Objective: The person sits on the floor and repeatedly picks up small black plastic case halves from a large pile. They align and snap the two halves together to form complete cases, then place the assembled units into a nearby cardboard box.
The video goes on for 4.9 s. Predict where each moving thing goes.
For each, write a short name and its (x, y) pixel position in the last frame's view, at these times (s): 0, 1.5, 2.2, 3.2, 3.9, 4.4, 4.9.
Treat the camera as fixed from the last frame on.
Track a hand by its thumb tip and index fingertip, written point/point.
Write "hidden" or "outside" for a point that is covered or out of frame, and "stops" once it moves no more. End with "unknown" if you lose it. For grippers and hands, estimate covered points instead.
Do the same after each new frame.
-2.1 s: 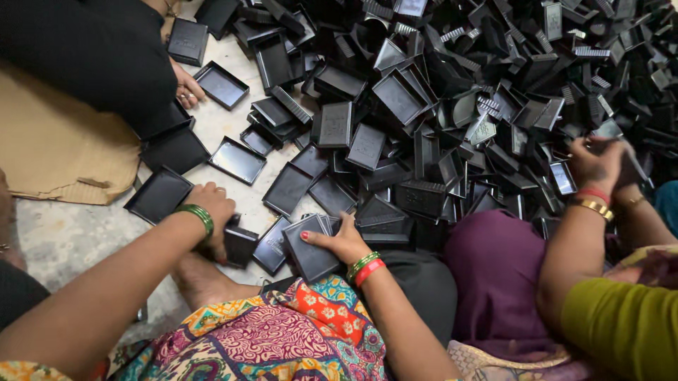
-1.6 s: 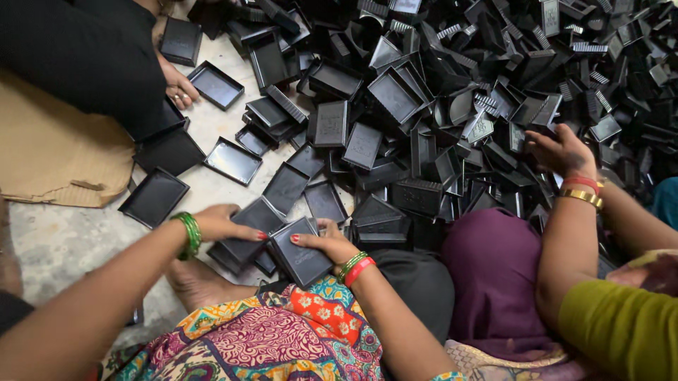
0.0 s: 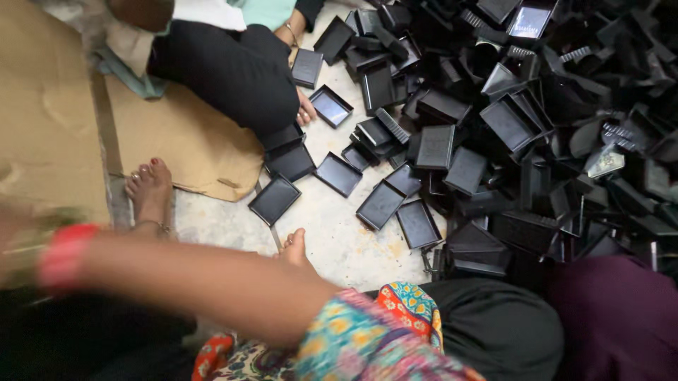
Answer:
ribbed black case half: (435, 147) (441, 144) (478, 186) (421, 185) (393, 189) (406, 180) (405, 180)
shallow black case lid: (380, 205) (380, 205) (376, 205) (375, 173) (379, 188) (392, 181) (391, 181)
left hand: (190, 212)/(183, 206) (195, 208)/(182, 186) (358, 220)/(352, 182) (349, 163)/(354, 163) (365, 162)/(376, 173) (374, 166)/(382, 176) (377, 167)/(382, 162)
right hand: (18, 244)/outside (417, 150)/(458, 115) (498, 181)/(453, 166) (420, 176)/(404, 167) (382, 186)/(392, 157) (388, 187)/(401, 154) (393, 184)/(397, 154)

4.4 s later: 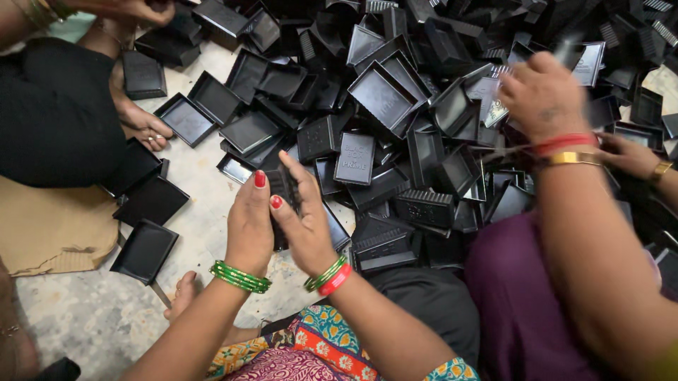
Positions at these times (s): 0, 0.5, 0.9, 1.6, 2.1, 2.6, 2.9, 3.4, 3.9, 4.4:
ribbed black case half: (280, 196) (278, 199) (275, 200) (278, 208) (274, 205) (268, 208) (266, 204) (259, 218) (268, 279) (261, 293)
shallow black case lid: (269, 198) (268, 198) (255, 191) (263, 209) (260, 206) (260, 210) (261, 207) (257, 218) (269, 278) (261, 293)
ribbed black case half: hidden hidden hidden hidden hidden hidden hidden hidden (281, 216) (282, 232)
left hand: (257, 178)/(279, 181) (259, 179)/(271, 167) (276, 202)/(263, 171) (270, 218)/(266, 162) (264, 213)/(261, 164) (265, 214)/(262, 171) (268, 216)/(262, 175) (250, 189)/(247, 209) (270, 247)/(255, 266) (234, 233)/(189, 217)
right hand: (273, 201)/(284, 156) (280, 195)/(282, 156) (282, 212)/(286, 151) (294, 223)/(286, 159) (278, 215)/(279, 163) (282, 210)/(277, 167) (281, 213)/(276, 170) (269, 214)/(266, 195) (281, 248)/(297, 234) (293, 224)/(268, 197)

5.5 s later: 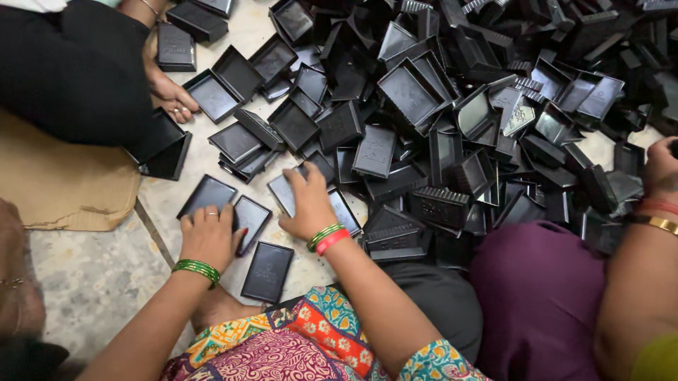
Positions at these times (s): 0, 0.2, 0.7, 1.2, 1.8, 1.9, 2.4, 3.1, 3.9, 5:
shallow black case lid: (249, 222) (253, 222) (234, 187) (250, 185) (253, 188) (246, 189) (268, 266) (267, 273) stops
ribbed black case half: (287, 193) (294, 173) (282, 178) (269, 188) (264, 188) (257, 191) (268, 266) (267, 273) stops
black plastic case half: hidden hidden hidden hidden (312, 175) (312, 175) (312, 175) (282, 177) (333, 138) (289, 156)
black plastic case half: (260, 129) (260, 129) (260, 129) (260, 129) (260, 129) (260, 129) (260, 129) (260, 129) (251, 117) (276, 157)
left hand: (246, 230)/(226, 205) (261, 235)/(230, 207) (231, 182)/(243, 182) (251, 180)/(265, 169) (243, 174)/(259, 161) (230, 161)/(251, 167) (278, 236)/(252, 244) (246, 183)/(196, 154) (255, 132)/(235, 127) (261, 154)/(270, 136)
right hand: (284, 217)/(287, 172) (289, 198)/(300, 156) (282, 187)/(283, 145) (264, 202)/(281, 147) (261, 200)/(271, 148) (261, 197)/(261, 154) (278, 267)/(293, 268) (304, 172)/(302, 165) (330, 150)/(324, 136) (279, 171)/(294, 133)

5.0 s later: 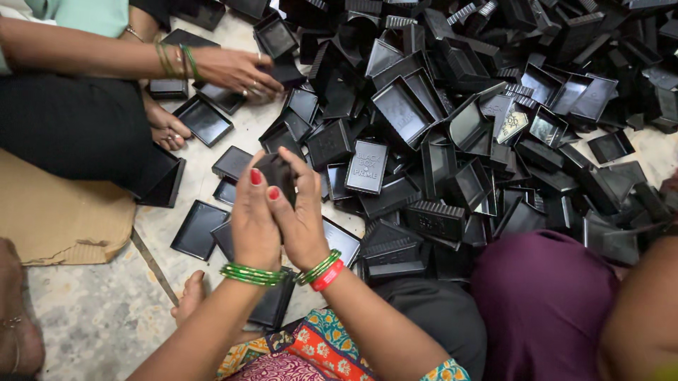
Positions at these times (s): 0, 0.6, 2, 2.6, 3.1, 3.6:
black plastic case half: (280, 180) (270, 232) (271, 293) stops
black plastic case half: (268, 180) (269, 232) (271, 293) stops
ribbed black case half: hidden hidden (364, 180) (292, 206) (295, 203) (272, 209)
left hand: (254, 176)/(263, 157) (260, 218)/(252, 228) (270, 233)/(251, 202) (268, 192)/(286, 197) (283, 197)/(288, 185) (250, 176)/(250, 193)
right hand: (274, 193)/(287, 153) (284, 197)/(293, 201) (372, 175)/(344, 158) (286, 187)/(278, 175) (291, 187)/(294, 149) (284, 188)/(271, 162)

